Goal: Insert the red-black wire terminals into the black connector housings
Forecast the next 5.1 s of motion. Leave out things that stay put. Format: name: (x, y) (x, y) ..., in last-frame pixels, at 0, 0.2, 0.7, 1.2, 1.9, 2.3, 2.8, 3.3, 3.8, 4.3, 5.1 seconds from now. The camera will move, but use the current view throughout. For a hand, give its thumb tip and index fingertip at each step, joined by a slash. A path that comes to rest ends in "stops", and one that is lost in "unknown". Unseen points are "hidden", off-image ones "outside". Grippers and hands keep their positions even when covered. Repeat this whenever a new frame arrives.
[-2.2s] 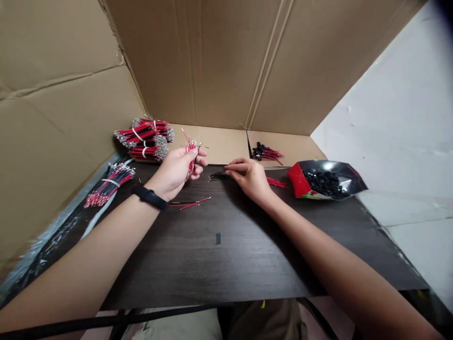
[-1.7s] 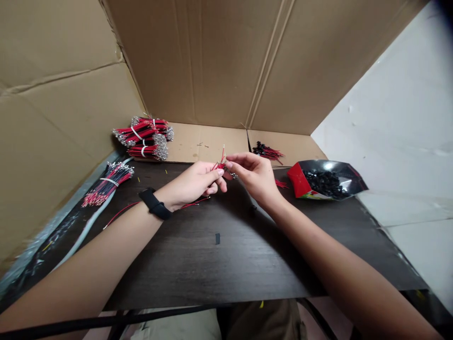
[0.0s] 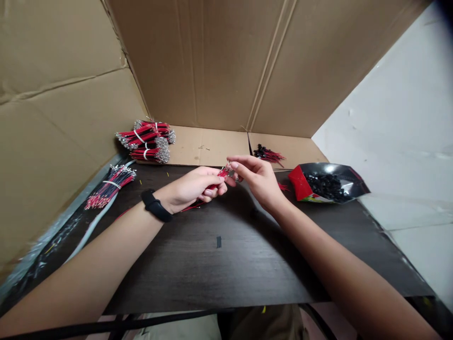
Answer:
small bunch of mostly red wires: (220, 178) (221, 178) (217, 184) (213, 186) (191, 161) (199, 168) (217, 183) (225, 179) (230, 163) (257, 164) (264, 180)
single black wire: hidden hidden hidden (221, 174) (231, 170) (223, 177) hidden hidden hidden hidden hidden
left hand: (228, 183)/(229, 187) (227, 182)/(229, 186) (223, 181)/(223, 185) (221, 174)/(223, 183) (202, 151)/(195, 164) (206, 160)/(204, 164) (225, 173)/(222, 187) (227, 184)/(230, 189) (231, 169)/(225, 167) (215, 162)/(218, 161) (169, 207)/(170, 211)
right hand: (231, 164)/(228, 161) (231, 167)/(232, 170) (226, 176)/(224, 175) (221, 183)/(218, 181) (241, 163)/(242, 166) (233, 172)/(232, 173) (227, 172)/(220, 170) (231, 176)/(232, 175) (232, 170)/(227, 166) (254, 161)/(251, 168) (260, 174)/(254, 174)

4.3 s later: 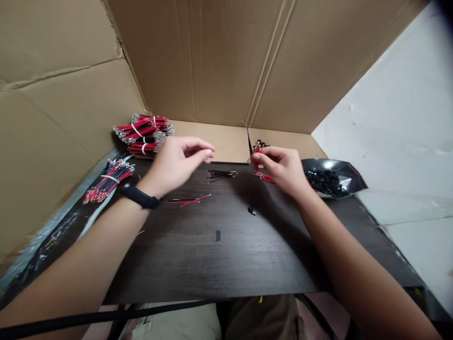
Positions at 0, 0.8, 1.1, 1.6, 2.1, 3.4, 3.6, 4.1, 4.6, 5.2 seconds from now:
tied bundle of red and black wires: (109, 180) (109, 180) (109, 180) (109, 180) (109, 180) (109, 180) (109, 180) (109, 180) (109, 180) (115, 173)
small bunch of mostly red wires: (256, 159) (263, 175) (271, 180) hidden hidden hidden hidden hidden hidden hidden
loose short red wire: (195, 200) (191, 201) (189, 200) (205, 178) (231, 169) (235, 172) (260, 166) (265, 174) (263, 177) hidden
loose short black wire: (180, 200) hidden hidden (204, 176) (231, 170) (231, 164) (222, 159) (227, 172) hidden hidden
left hand: (214, 156)/(217, 156) (169, 202)/(170, 205) (172, 202)/(173, 204) (194, 181)/(200, 180) (235, 178)/(231, 179) (236, 173)/(232, 174) (222, 164)/(220, 166) (223, 177)/(222, 180) (219, 174)/(219, 175) (127, 174)/(103, 188)
right hand: (253, 156)/(250, 163) (259, 169)/(254, 169) (211, 196)/(202, 190) (224, 184)/(221, 184) (234, 173)/(238, 163) (240, 165)/(243, 165) (252, 158)/(253, 157) (265, 174)/(265, 175) (265, 177)/(262, 180) (261, 168)/(260, 173)

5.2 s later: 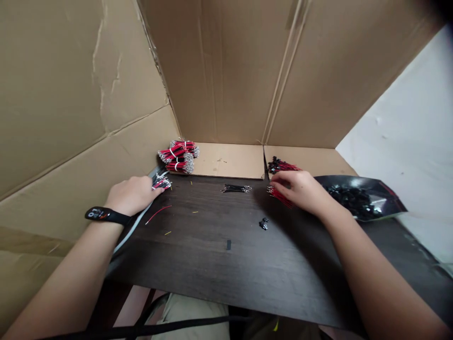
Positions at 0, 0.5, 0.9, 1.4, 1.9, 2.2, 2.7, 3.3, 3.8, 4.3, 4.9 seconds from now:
tied bundle of red and black wires: (157, 184) (208, 177) (232, 190) (233, 196) (234, 197) (232, 194) (232, 194) (209, 185) (175, 178) (172, 184) (172, 184)
small bunch of black wires: hidden hidden hidden hidden hidden (247, 188) (241, 190) (251, 179) (249, 181) (239, 191) (242, 188)
left hand: (164, 186)/(148, 195) (213, 183)/(211, 172) (240, 197)/(237, 187) (238, 203)/(235, 194) (242, 203)/(236, 194) (240, 201)/(234, 192) (240, 201)/(234, 193) (217, 194)/(212, 186) (177, 185)/(168, 184) (242, 195)/(243, 191) (244, 190)/(243, 202)
right hand: (273, 183)/(272, 188) (251, 189)/(243, 175) (248, 192)/(241, 186) (248, 193)/(240, 195) (253, 188)/(248, 193) (255, 185)/(253, 188) (247, 189)/(244, 189) (262, 176)/(262, 178) (258, 179)/(259, 180) (245, 192)/(242, 192) (245, 189)/(248, 186)

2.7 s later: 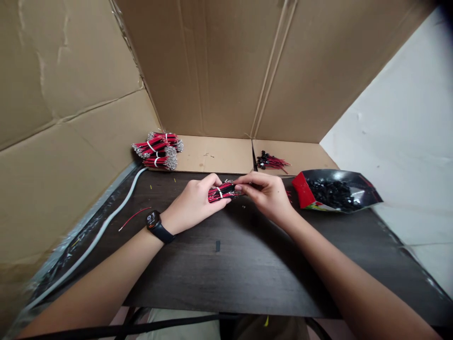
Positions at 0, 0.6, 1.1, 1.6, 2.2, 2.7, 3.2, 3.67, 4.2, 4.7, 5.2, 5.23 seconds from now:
tied bundle of red and black wires: (220, 193) (194, 184) (154, 177) (150, 183) stops
small bunch of black wires: (230, 188) (239, 176) (237, 177) (225, 189) (230, 186) (230, 183) (231, 181) (226, 178) (224, 180) (230, 183) (231, 187) (231, 187)
single red wire: hidden hidden hidden hidden hidden (235, 180) (239, 177) (265, 163) (258, 172) stops
left hand: (229, 199)/(222, 191) (203, 193)/(198, 184) (157, 183)/(146, 183) (231, 193)/(232, 188) (233, 188)/(232, 201) (231, 186)/(235, 196) (231, 186)/(236, 195) (226, 180)/(228, 191) (217, 180)/(218, 186) (225, 183)/(226, 184) stops
right hand: (237, 186)/(233, 186) (252, 172)/(252, 174) (248, 175)/(248, 177) (234, 190)/(231, 190) (234, 187)/(237, 183) (239, 181)/(242, 180) (244, 174)/(244, 177) (279, 158)/(282, 160) (266, 166)/(266, 162) stops

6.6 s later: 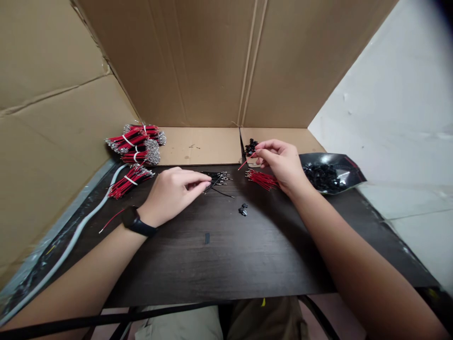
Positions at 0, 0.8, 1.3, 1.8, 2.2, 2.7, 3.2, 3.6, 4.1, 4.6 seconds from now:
single red wire: (246, 161) (244, 163) (247, 157) (267, 162) (254, 169) hidden hidden hidden hidden hidden
curved black wire: (223, 193) (223, 189) (222, 188) (218, 184) hidden hidden hidden hidden hidden hidden
left hand: (210, 182)/(211, 181) (215, 185)/(216, 185) (216, 185)/(214, 188) (206, 183)/(210, 176) (212, 181)/(213, 178) (241, 212)/(246, 206) (233, 202)/(235, 202) (221, 188)/(224, 189) (221, 190)/(222, 192) (220, 189)/(221, 193)
right hand: (256, 152)/(256, 150) (254, 155)/(253, 152) (257, 153)/(258, 151) (266, 154)/(264, 151) (258, 172)/(250, 167) (260, 167)/(256, 169) (317, 168)/(314, 170) (311, 182)/(304, 175) (314, 174)/(310, 170) (319, 172)/(314, 169)

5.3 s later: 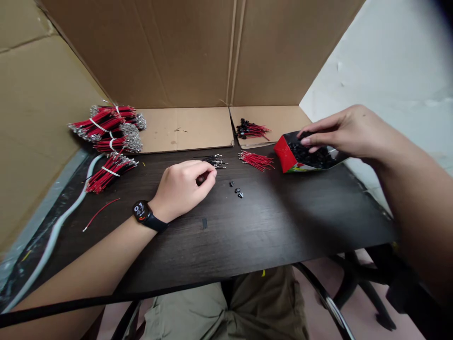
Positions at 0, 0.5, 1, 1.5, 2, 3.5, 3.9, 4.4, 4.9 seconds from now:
handful of black connector housings: (306, 142) (236, 186) (236, 190) (238, 191) (234, 188) stops
black wire with metal terminal: hidden hidden hidden hidden hidden hidden (211, 161) (216, 162) (220, 166)
red wire with metal terminal: hidden hidden hidden hidden hidden (246, 157) (238, 164) (234, 166) (230, 170)
left hand: (213, 173)/(214, 178) (227, 191)/(230, 186) (229, 190)/(229, 187) (225, 185)/(230, 185) (223, 186)/(231, 183) (209, 169)/(208, 173) (213, 161)/(212, 164) (222, 167)/(222, 163) (229, 172)/(223, 173)
right hand: (298, 141)/(298, 137) (244, 186)/(228, 187) (241, 185)/(232, 187) (237, 177)/(234, 182) (297, 156)/(288, 156) (250, 153)/(246, 154) (234, 156)/(236, 158) (229, 161)/(235, 156) (227, 165)/(230, 159)

